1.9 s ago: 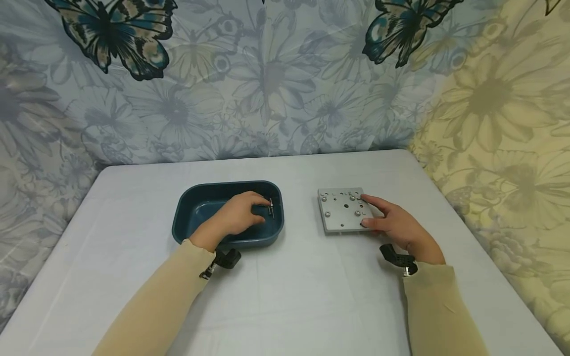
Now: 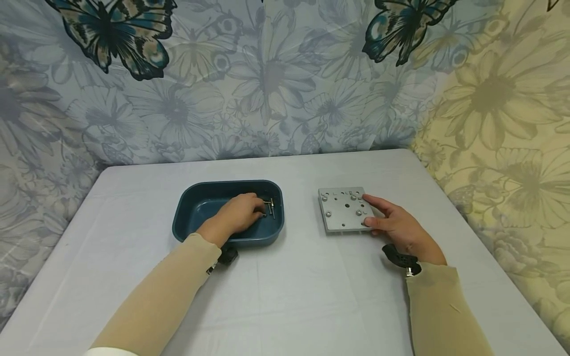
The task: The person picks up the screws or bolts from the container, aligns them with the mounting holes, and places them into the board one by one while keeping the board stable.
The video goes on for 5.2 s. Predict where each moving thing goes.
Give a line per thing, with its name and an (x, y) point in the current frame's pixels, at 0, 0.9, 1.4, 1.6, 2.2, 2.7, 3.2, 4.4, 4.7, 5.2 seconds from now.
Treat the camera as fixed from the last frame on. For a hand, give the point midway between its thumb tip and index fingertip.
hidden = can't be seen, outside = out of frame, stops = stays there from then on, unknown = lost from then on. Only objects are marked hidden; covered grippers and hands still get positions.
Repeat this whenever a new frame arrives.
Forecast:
square metal board with holes: (346, 210) (346, 210) (345, 211) (343, 211) (335, 211) (330, 212) stops
small silver screw: (262, 213) (254, 213) (256, 205) (255, 204) (261, 202) (294, 205) (324, 216) (326, 226) stops
left hand: (272, 213) (263, 215) (263, 208) (265, 206) (270, 203) (304, 206) (334, 216) (338, 224) (323, 200) (276, 204)
right hand: (372, 210) (372, 210) (372, 210) (371, 213) (362, 214) (357, 214) stops

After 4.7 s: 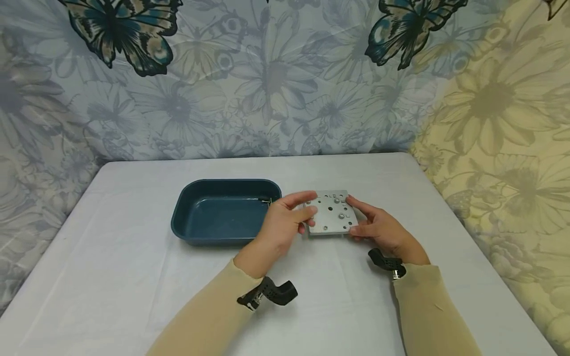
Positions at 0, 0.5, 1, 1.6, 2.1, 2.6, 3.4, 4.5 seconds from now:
left hand: (323, 200) (276, 204) (281, 214) (279, 212) (280, 212) (281, 212) (281, 213) (283, 220)

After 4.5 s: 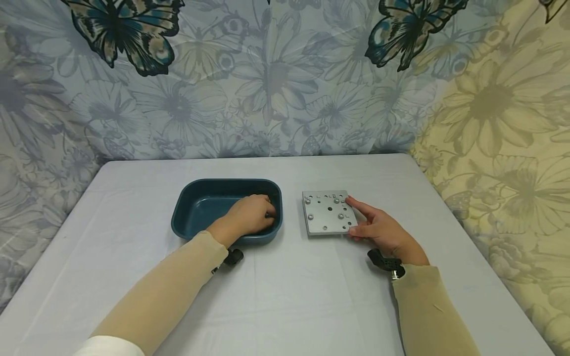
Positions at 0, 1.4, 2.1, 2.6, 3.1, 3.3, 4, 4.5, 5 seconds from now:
small silver screw: (270, 215) (272, 198) (317, 208) (335, 214) (341, 218) (342, 219) (342, 224) stops
left hand: (283, 220) (283, 196) (327, 208) (346, 215) (352, 219) (352, 219) (354, 221) (351, 206) (282, 175)

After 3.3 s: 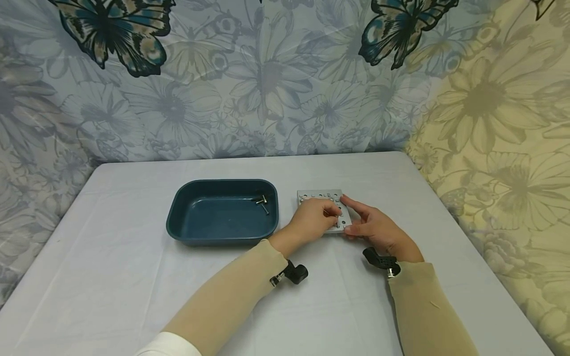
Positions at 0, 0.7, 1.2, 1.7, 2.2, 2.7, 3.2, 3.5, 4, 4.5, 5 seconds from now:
left hand: (348, 218) (350, 220) (346, 205) (277, 175) (267, 207) (270, 214) (272, 216) (275, 219) stops

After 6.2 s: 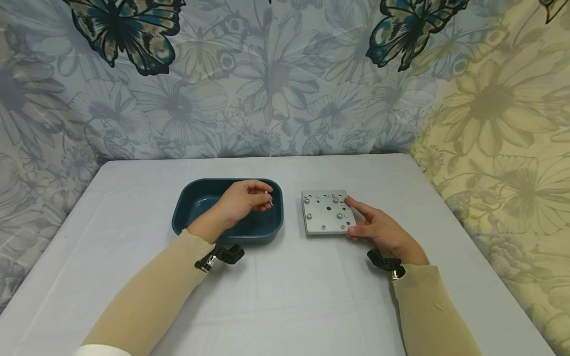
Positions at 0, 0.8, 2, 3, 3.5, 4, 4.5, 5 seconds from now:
small silver screw: (269, 197) (299, 186) (310, 192) stops
left hand: (279, 194) (308, 180) (319, 188) (311, 172) (268, 167) (265, 191) (269, 202) (270, 206)

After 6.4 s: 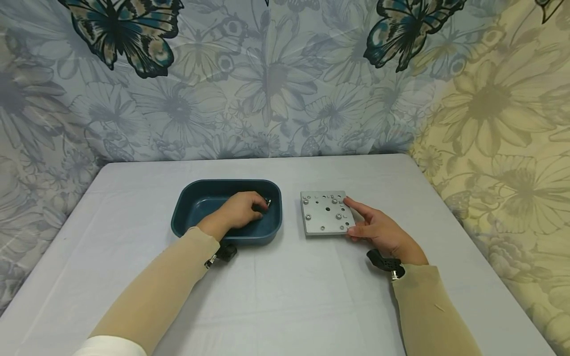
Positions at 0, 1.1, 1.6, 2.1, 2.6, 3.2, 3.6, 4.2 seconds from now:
small silver screw: (265, 209) (263, 211) (262, 204) (263, 201) (268, 198) (289, 192) (303, 190) (315, 193)
left hand: (272, 213) (271, 214) (269, 206) (272, 197) (278, 197) (298, 192) (313, 190) (323, 193)

